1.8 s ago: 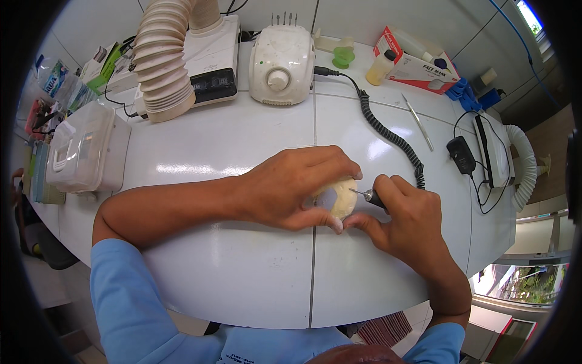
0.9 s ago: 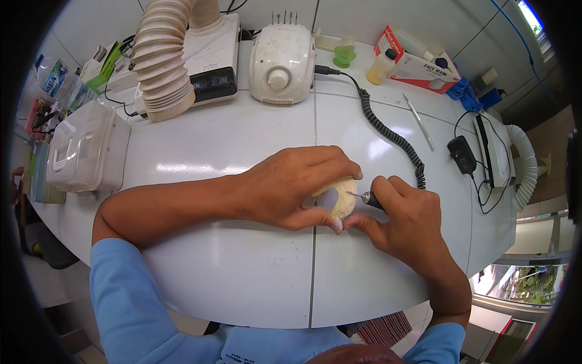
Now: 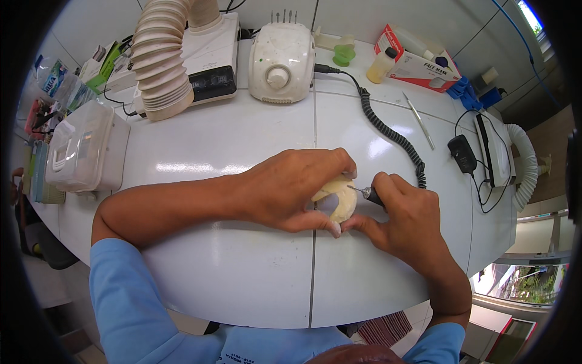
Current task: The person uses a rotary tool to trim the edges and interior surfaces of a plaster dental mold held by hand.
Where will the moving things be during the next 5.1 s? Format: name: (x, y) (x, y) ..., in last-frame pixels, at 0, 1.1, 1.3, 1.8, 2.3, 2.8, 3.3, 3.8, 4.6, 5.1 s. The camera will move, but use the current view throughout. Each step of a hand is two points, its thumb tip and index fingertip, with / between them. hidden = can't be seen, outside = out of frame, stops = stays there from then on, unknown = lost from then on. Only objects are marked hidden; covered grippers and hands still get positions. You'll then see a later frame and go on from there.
cream horseshoe-shaped plaster dental mold: (344, 197) (344, 201) (344, 201) (343, 202) (343, 202) (343, 201) (343, 198) (343, 198) (342, 197) (350, 177)
right hand: (342, 226)/(377, 196) (340, 232)/(371, 197) (340, 234)/(371, 197) (341, 232)/(372, 197) (342, 232)/(372, 197) (341, 232)/(372, 197) (343, 231)/(371, 198) (342, 233)/(371, 199) (340, 228)/(370, 196) (359, 202)/(376, 182)

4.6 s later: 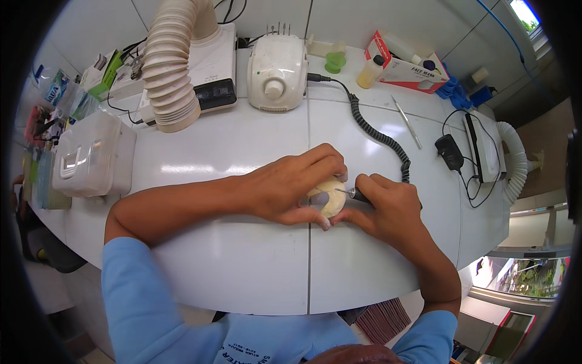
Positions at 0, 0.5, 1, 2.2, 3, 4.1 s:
cream horseshoe-shaped plaster dental mold: (334, 195) (340, 177) (338, 185) hidden (337, 193) hidden
black rotary handpiece with coiled cord: (359, 195) (370, 185) (365, 189) (360, 194) stops
left hand: (323, 230)/(340, 180) (325, 213)/(345, 157) (314, 215)/(346, 164) unknown
right hand: (333, 222)/(360, 193) (349, 199)/(365, 181) (340, 214)/(366, 186) (335, 219)/(359, 191) stops

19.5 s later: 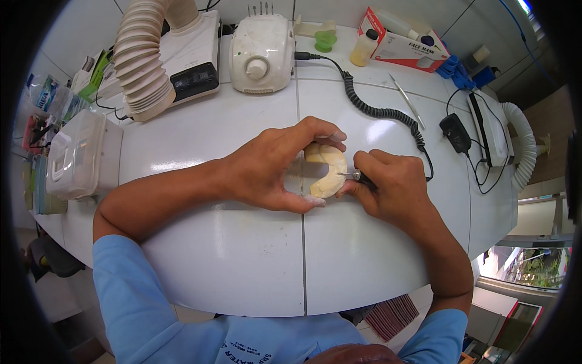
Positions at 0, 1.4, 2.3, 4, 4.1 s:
cream horseshoe-shaped plaster dental mold: (334, 169) (328, 150) (315, 155) (328, 155) (329, 156)
black rotary handpiece with coiled cord: (363, 177) (366, 164) (374, 148) (367, 164) (366, 165)
left hand: (311, 202)/(340, 140) (316, 188)/(334, 127) (307, 178)/(342, 124) (322, 191)/(343, 124) (322, 192)/(344, 125)
right hand: (339, 192)/(360, 170) (338, 183)/(367, 165) (347, 161)/(377, 155) (331, 191)/(365, 159) (331, 191)/(364, 159)

